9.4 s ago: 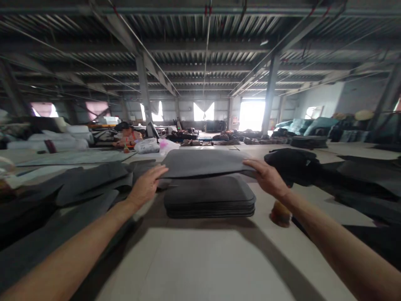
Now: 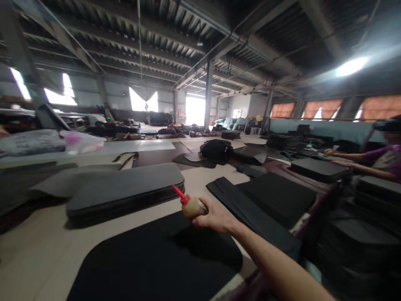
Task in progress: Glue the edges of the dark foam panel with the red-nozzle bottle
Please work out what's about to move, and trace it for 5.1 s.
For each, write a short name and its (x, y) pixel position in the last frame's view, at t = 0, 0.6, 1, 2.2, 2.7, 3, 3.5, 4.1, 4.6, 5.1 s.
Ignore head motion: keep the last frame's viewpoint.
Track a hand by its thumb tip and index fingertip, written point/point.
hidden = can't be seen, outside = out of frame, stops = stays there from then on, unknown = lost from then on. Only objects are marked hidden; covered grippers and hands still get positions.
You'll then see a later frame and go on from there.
red-nozzle glue bottle: (193, 207) (182, 254) (157, 286) outside (111, 289) (119, 246) (144, 217) (215, 195) (236, 208) (268, 251)
right hand: (195, 223)/(193, 207) (180, 266)/(184, 236) (157, 285)/(161, 263) outside (101, 295)/(103, 281) (115, 248)/(115, 240) (142, 216)/(143, 209) (214, 194)/(216, 190) (236, 206)/(236, 199) (272, 255)/(266, 235)

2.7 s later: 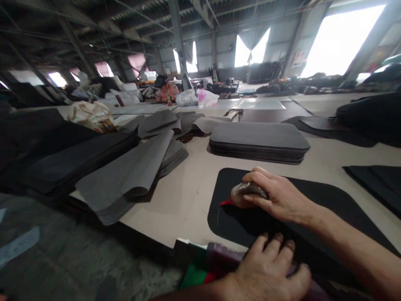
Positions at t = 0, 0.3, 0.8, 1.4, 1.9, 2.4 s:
red-nozzle glue bottle: (244, 195) (243, 173) (262, 162) (384, 182) outside outside
left hand: outside/(307, 266) (308, 294)/(309, 265) (304, 267)/(307, 263) (274, 237)/(268, 201) (274, 237)/(266, 196) (274, 237)/(266, 197)
right hand: (246, 194)/(245, 187) (246, 172)/(245, 167) (263, 160)/(265, 155) (388, 179)/(392, 175) outside outside

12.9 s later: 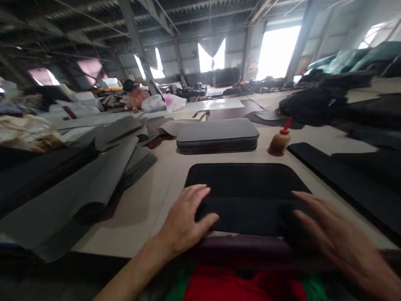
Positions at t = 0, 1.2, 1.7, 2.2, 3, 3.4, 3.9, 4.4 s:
red-nozzle glue bottle: (279, 142) (279, 142) (272, 147) (264, 152) (209, 207) (202, 206) (187, 204) (187, 202)
left hand: (212, 215)/(207, 192) (186, 239)/(191, 209) unknown
right hand: (299, 216)/(294, 199) (315, 224)/(319, 205) unknown

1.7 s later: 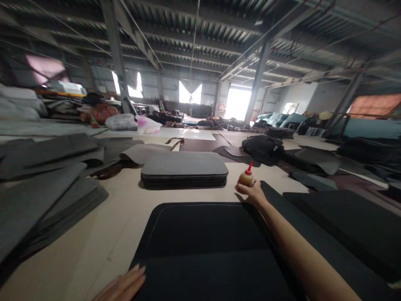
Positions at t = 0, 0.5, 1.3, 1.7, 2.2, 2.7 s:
red-nozzle glue bottle: (242, 188) (235, 195) (171, 291) (162, 291) (138, 297) (137, 295)

